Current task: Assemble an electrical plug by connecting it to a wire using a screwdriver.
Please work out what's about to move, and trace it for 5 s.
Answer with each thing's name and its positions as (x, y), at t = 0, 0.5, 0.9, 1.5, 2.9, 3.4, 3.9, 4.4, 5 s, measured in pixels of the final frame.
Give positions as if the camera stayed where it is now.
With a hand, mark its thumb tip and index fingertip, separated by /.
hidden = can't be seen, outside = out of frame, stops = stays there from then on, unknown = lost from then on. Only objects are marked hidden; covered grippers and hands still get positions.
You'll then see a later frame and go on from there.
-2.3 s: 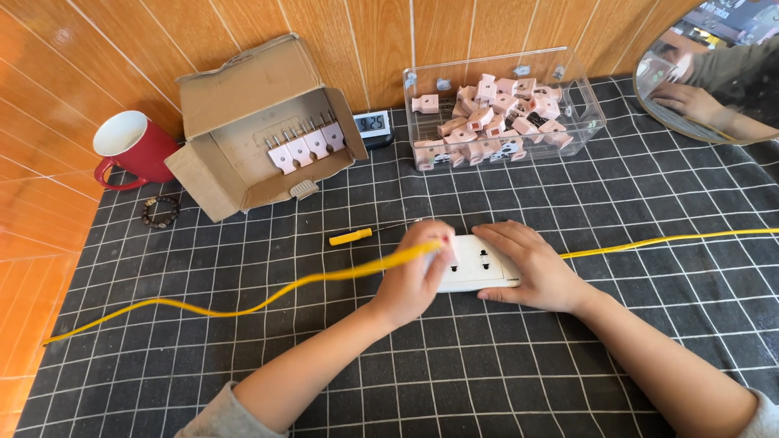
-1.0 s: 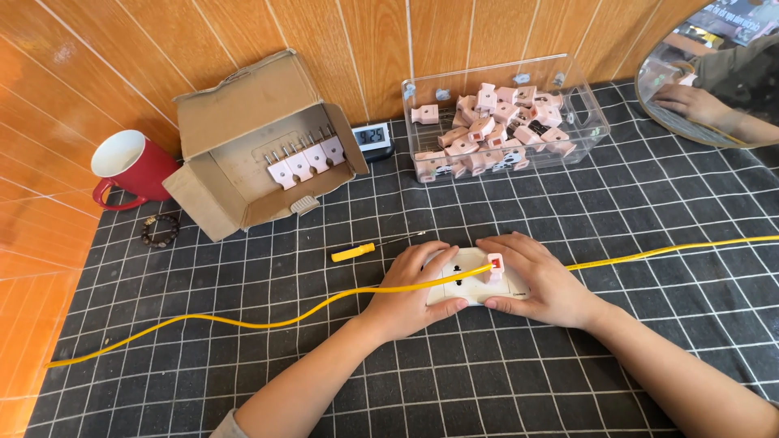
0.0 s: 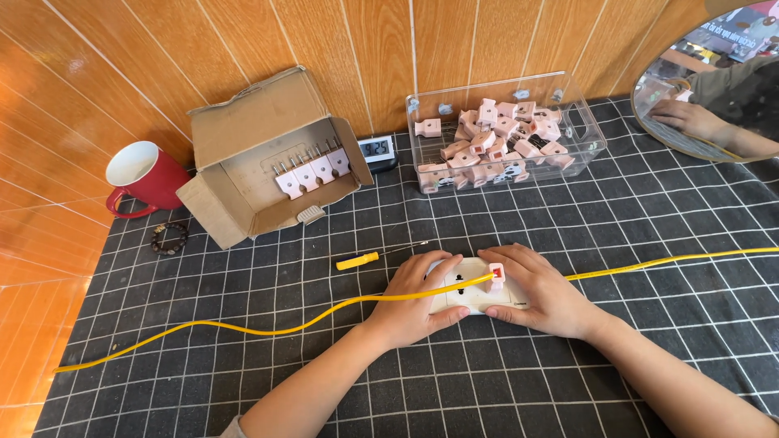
right hand: (486, 315)/(481, 260) (569, 371)/(517, 337) unknown

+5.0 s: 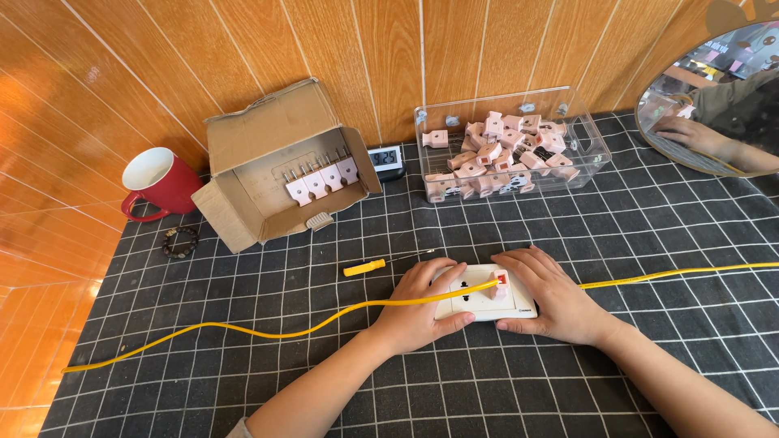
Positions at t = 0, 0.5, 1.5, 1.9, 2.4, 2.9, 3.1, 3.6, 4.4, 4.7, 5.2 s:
right hand: (494, 331)/(494, 263) (495, 331)/(493, 262) (495, 331)/(492, 262) (496, 332)/(497, 250) (497, 331)/(499, 246) (496, 332)/(496, 253) (494, 329)/(492, 262) (496, 331)/(496, 253) (494, 330)/(492, 262) (496, 331)/(496, 251) (496, 330)/(497, 250)

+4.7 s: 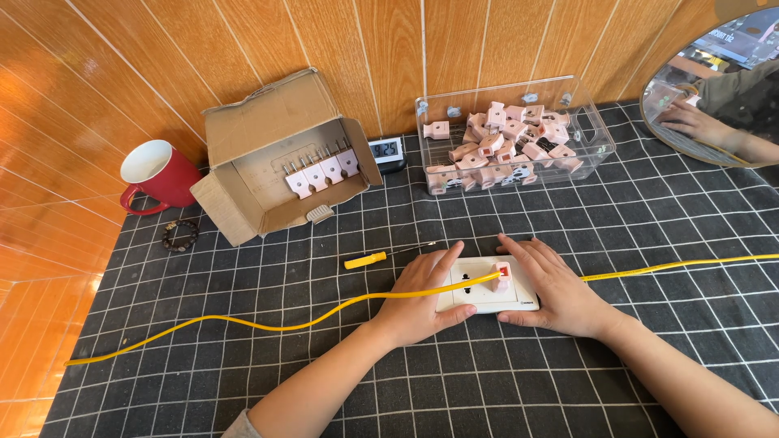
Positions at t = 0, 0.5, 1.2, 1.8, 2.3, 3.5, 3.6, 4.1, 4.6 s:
white power strip: (486, 285) (487, 285) (487, 286) (486, 286) (484, 285) (608, 214) (602, 209) (612, 214) (612, 214)
yellow wire: (280, 328) (280, 328) (280, 328) (280, 328) (280, 328) (266, 310) (260, 312) stops
pink plug housing: (502, 276) (502, 276) (502, 276) (502, 276) (502, 276) (472, 288) (465, 299) stops
left hand: (472, 310)/(465, 246) (472, 310)/(464, 246) (472, 311)/(469, 253) (471, 311)/(468, 256) (473, 314)/(472, 273) (478, 354)/(483, 296) (496, 366)/(498, 320) (689, 388)/(666, 352) (647, 346)/(638, 331)
right hand: (497, 324)/(498, 244) (498, 323)/(499, 243) (497, 323)/(495, 253) (496, 323)/(494, 253) (495, 323)/(498, 257) (570, 225)/(615, 180) (548, 199)/(586, 160) (541, 105)/(581, 75) (548, 93)/(583, 68)

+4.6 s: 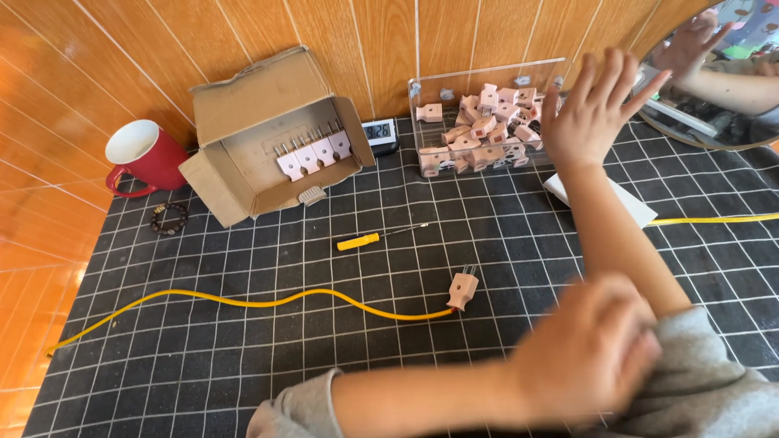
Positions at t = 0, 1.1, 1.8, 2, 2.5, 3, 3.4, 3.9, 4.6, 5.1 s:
yellow wire: (253, 304) (284, 329) (287, 322) (285, 312) (274, 312) (284, 304) (289, 300) (299, 294) (306, 296) (306, 296)
pink plug housing: (463, 290) (486, 262) (500, 255) (497, 250) (496, 245) (493, 246) (493, 247) (501, 246) (512, 245) (510, 247)
yellow-handled screwdriver: (372, 237) (372, 237) (395, 248) (416, 242) (449, 256) (457, 258) (464, 254) (452, 240) (453, 244) (451, 252)
left hand: (656, 341)/(645, 325) (460, 306)/(453, 306) (374, 267)/(394, 243) (395, 240)/(410, 230) (434, 261)/(440, 255) (439, 268)/(450, 268) (442, 276)/(459, 273) (437, 255)/(448, 234) (434, 245)/(446, 237) (433, 248)/(442, 252)
right hand: (551, 80)/(587, 54) (503, 253)/(488, 278) (512, 240)/(484, 234) (510, 236)/(482, 226) (510, 232)/(479, 220) (505, 237)/(477, 225) (503, 241)/(481, 229) (503, 244)/(493, 227) (513, 241)/(505, 227) (510, 244)/(501, 229)

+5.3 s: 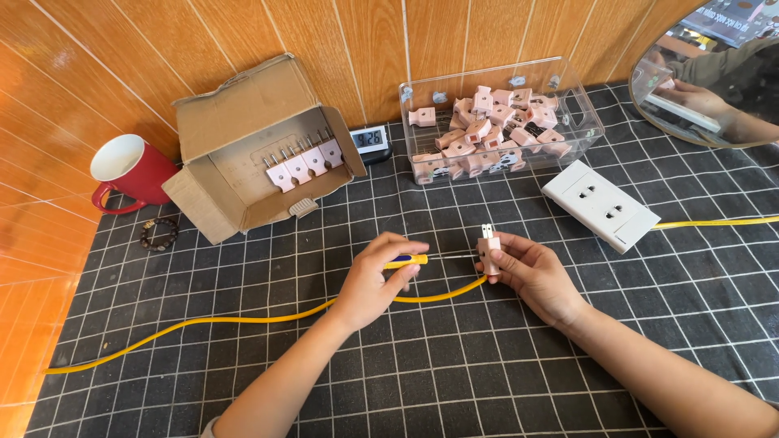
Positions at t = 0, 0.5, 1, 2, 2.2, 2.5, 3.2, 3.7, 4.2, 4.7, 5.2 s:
pink plug housing: (489, 254) (490, 256) (489, 254) (490, 257) (492, 254) (493, 253) (490, 255) (493, 254) (512, 260) (517, 262) (519, 250)
yellow-handled screwdriver: (421, 259) (421, 261) (421, 260) (421, 258) (423, 258) (425, 262) (423, 261) (423, 262) (420, 257) (436, 296) (438, 304)
metal plug prong: hidden hidden hidden hidden hidden hidden hidden hidden hidden (498, 257) (494, 239)
left hand: (417, 267)/(426, 248) (409, 251)/(419, 251) (420, 261)/(422, 249) (418, 253)/(424, 243) (427, 265)/(427, 239) (419, 254)/(425, 253) (416, 253)/(423, 253) (416, 253)/(421, 259) (411, 250)/(417, 248) (453, 312)/(450, 294) (452, 309)/(448, 303)
right hand: (489, 252)/(483, 236) (490, 253)/(482, 236) (490, 251)/(482, 235) (488, 253)/(480, 238) (488, 250)/(481, 236) (490, 249)/(483, 236) (487, 251)/(480, 236) (488, 250)/(481, 236) (493, 251)/(490, 247) (502, 236)/(494, 243) (518, 231)/(505, 224)

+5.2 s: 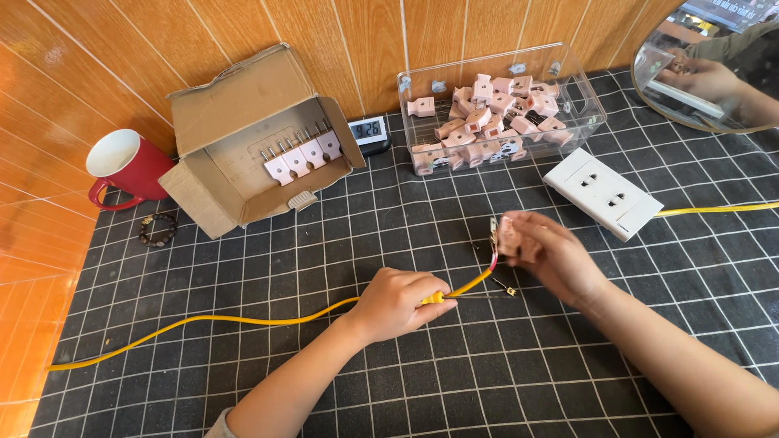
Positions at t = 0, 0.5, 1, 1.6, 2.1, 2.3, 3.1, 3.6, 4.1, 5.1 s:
yellow wire: (271, 322) (270, 325) (270, 320) (267, 318) (268, 319) (268, 319) (272, 316) (272, 311) (273, 311) (239, 273)
pink plug housing: (517, 241) (534, 225) (538, 220) stops
yellow-handled screwdriver: (437, 297) (439, 295) (445, 302) (428, 254) (427, 257) (427, 258) (426, 257) (423, 259) (440, 299) (453, 338)
metal plug prong: (493, 231) (487, 231) (499, 253) (501, 246) (500, 247) (501, 247) (502, 245) (499, 247) (503, 239) (476, 315)
left hand: (451, 302)/(447, 296) (452, 301)/(448, 293) (458, 317)/(456, 290) (422, 258)/(427, 246) (416, 260)/(427, 257) (416, 261)/(426, 258) (423, 259)/(432, 247) (417, 250)/(424, 252) (438, 301)/(437, 291) (460, 303)/(477, 295)
right hand: (517, 222)/(504, 216) (512, 226)/(514, 203) (500, 242)/(488, 240) (507, 240)/(494, 236) (505, 243)/(495, 236) (504, 243)/(495, 237) (500, 243)/(498, 238) (496, 245)/(494, 241) (509, 228)/(499, 231) (474, 308)/(464, 302)

